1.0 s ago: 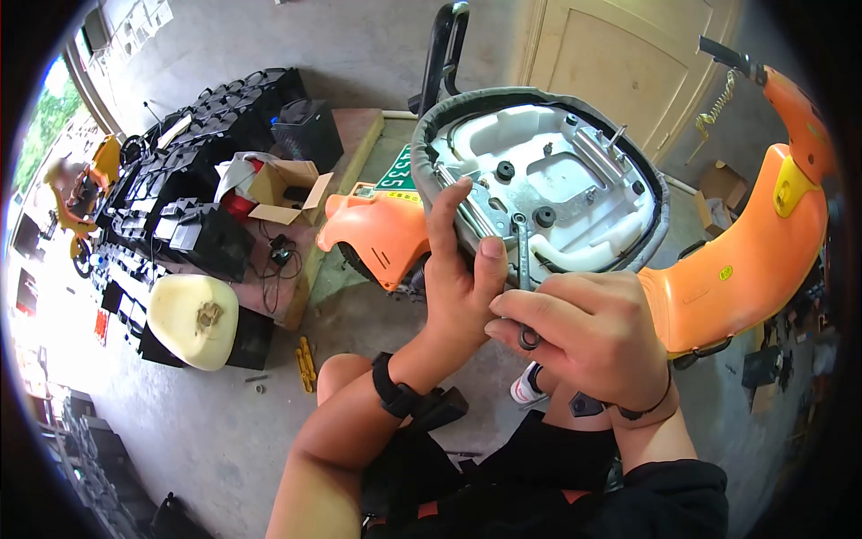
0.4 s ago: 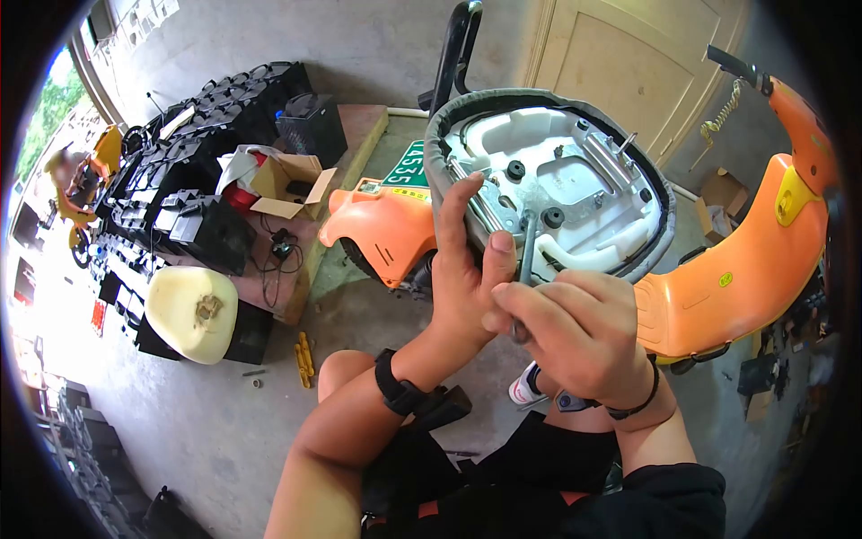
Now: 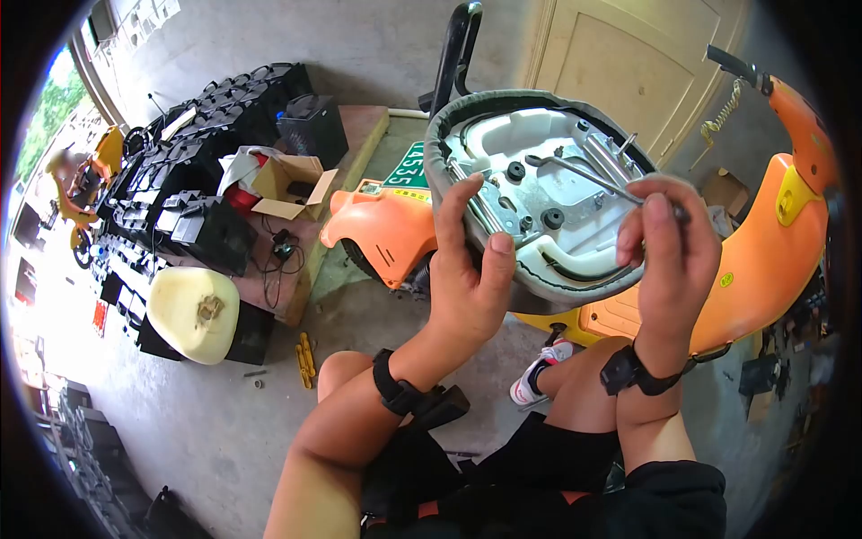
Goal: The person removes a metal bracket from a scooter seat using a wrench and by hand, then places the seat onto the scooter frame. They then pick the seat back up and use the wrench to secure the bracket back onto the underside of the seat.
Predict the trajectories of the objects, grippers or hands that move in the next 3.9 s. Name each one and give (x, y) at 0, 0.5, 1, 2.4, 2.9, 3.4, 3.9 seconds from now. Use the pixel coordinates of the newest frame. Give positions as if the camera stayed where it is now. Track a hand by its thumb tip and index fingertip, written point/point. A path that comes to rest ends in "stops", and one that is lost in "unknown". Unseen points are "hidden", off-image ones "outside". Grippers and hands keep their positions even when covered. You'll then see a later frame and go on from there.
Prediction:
metal ring wrench: (605, 185) (588, 195) (585, 202) (577, 269) (536, 277) (612, 223) (587, 198)
right hand: (648, 202)/(630, 189) (639, 179)/(625, 182) (633, 181)/(619, 181) (593, 305)/(619, 295) (534, 320)/(534, 295) (654, 217)/(637, 199) (628, 178)/(609, 178)

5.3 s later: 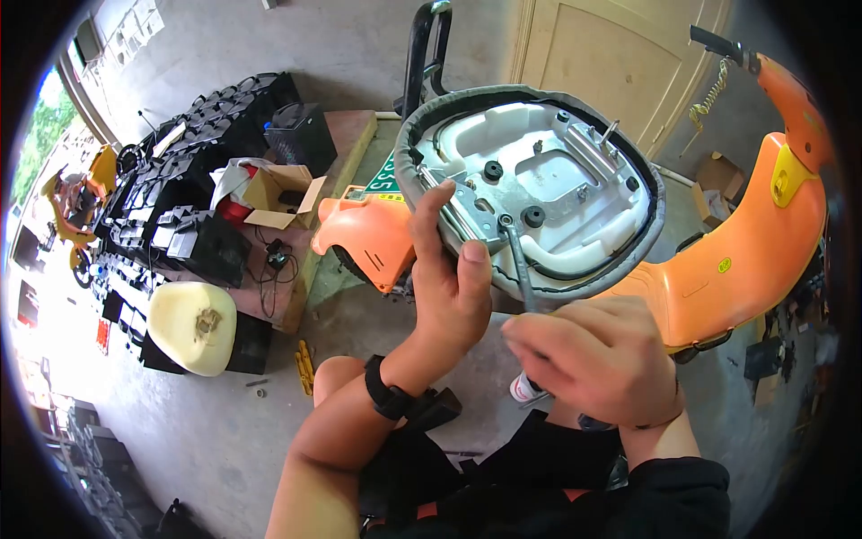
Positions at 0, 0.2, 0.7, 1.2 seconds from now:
metal ring wrench: (524, 276) (517, 278) (493, 276) (496, 280)
right hand: (531, 337)/(534, 324) (514, 327)/(510, 314) (473, 322)/(462, 302) (502, 326)/(481, 298)

